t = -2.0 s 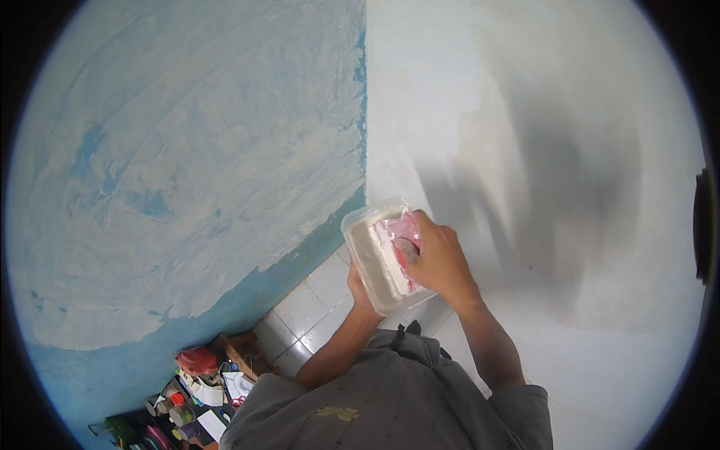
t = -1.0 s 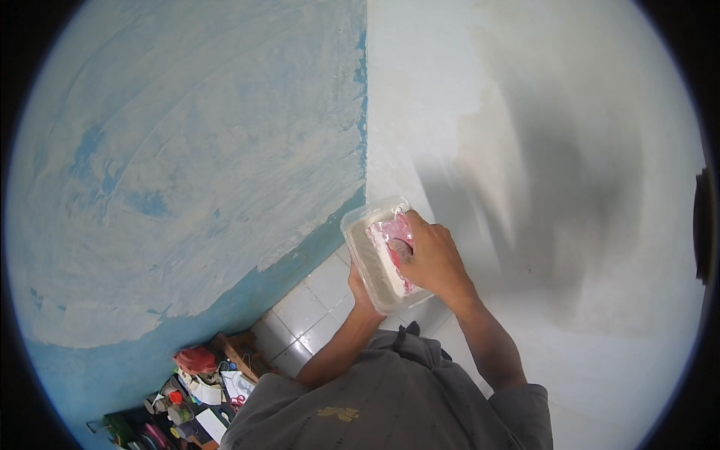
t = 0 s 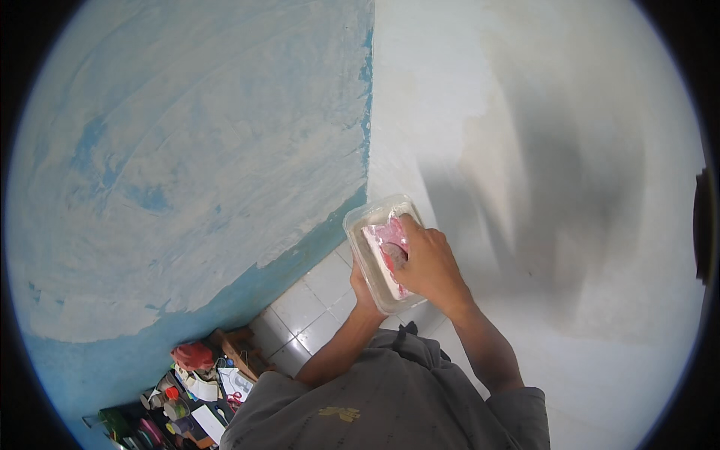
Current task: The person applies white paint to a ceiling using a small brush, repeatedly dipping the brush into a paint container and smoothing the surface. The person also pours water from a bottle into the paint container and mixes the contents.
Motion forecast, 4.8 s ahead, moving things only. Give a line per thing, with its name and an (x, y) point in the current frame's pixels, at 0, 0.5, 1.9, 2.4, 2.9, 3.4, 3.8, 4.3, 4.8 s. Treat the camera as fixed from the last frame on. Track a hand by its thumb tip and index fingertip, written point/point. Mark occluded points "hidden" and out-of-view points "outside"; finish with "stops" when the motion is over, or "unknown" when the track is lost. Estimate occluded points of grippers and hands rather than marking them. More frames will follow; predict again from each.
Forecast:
red plastic scraper: (387, 251) (383, 250) (414, 226) (402, 242) (407, 243) (406, 243) (408, 239) (405, 238) (402, 238)
right hand: (393, 251)/(399, 228) (390, 251)/(395, 230) (425, 236)/(423, 214) (407, 241)/(409, 221) (413, 235)/(421, 223) (412, 238)/(421, 226) (409, 238)/(419, 225) (408, 237)/(417, 222) (406, 239)/(412, 222)

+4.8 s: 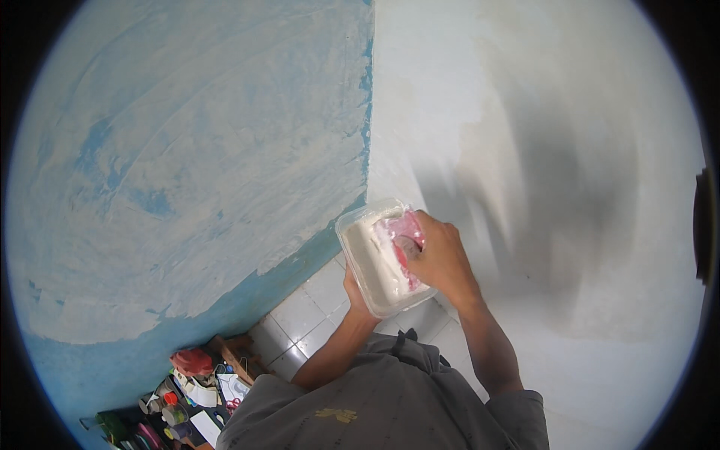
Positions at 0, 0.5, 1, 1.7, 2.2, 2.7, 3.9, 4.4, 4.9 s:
red plastic scraper: (401, 243) (398, 240) (408, 230) (392, 252) (405, 246) (406, 246) (398, 243) (392, 245) (387, 250)
right hand: (404, 243)/(411, 227) (396, 241)/(404, 223) (418, 241)/(416, 222) (400, 252)/(402, 236) (410, 243)/(416, 230) (408, 243)/(416, 229) (399, 242)/(406, 226) (392, 247)/(398, 232) (389, 251)/(394, 233)

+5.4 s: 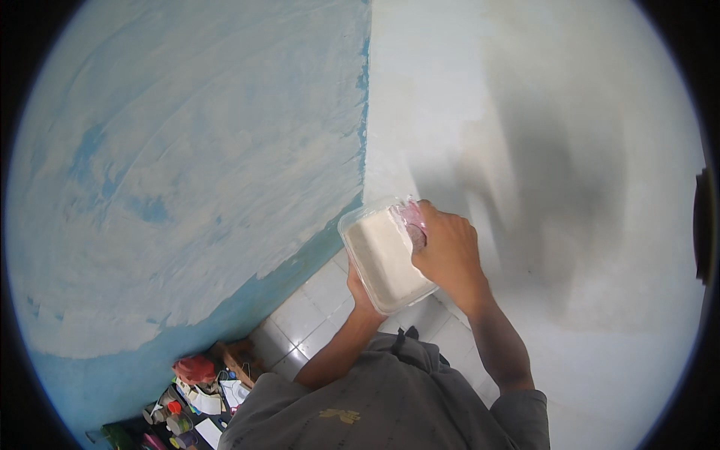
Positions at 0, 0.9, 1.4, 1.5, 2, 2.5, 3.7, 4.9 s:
clear plastic tub of white paste: (388, 254) (387, 254) (388, 252) (390, 253) (396, 256) (389, 257) (391, 258) (395, 267)
red plastic scraper: (413, 228) (411, 236) (393, 244) (401, 242) (415, 244) (386, 254) (438, 248) (455, 217)
left hand: (351, 251)/(383, 228) (352, 245)/(388, 225) (357, 244)/(389, 224) (358, 245)/(390, 225) (361, 245)/(395, 227) (356, 251)/(386, 233) (351, 253)/(385, 233) (358, 262)/(383, 246)
right hand: (421, 235)/(421, 220) (419, 250)/(419, 232) (400, 242)/(406, 227) (402, 240)/(409, 226) (412, 244)/(418, 229) (392, 260)/(399, 239) (442, 238)/(445, 231) (467, 210)/(468, 206)

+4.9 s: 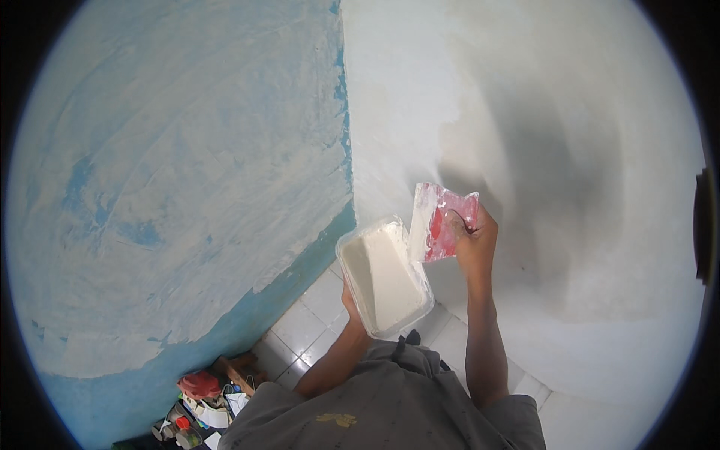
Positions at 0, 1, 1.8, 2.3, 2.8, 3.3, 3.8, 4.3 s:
clear plastic tub of white paste: (385, 277) (380, 272) (381, 269) (379, 270) (384, 280) (383, 271) (386, 264) (404, 267)
red plastic scraper: (442, 223) (442, 263) (446, 264) (433, 268) (444, 247) (479, 236) (449, 246) (431, 239)
left hand: (348, 273)/(372, 256) (336, 266)/(367, 248) (341, 263)/(371, 242) (338, 263)/(373, 245) (346, 271)/(374, 256) (339, 268)/(367, 247) (346, 259)/(380, 232) (364, 262)/(396, 239)
right hand: (454, 214)/(456, 210) (454, 286)/(444, 279) (460, 254)/(451, 247) (445, 258)/(437, 256) (451, 244)/(446, 237) (493, 239)/(501, 228) (450, 256)/(459, 229) (440, 253)/(436, 222)

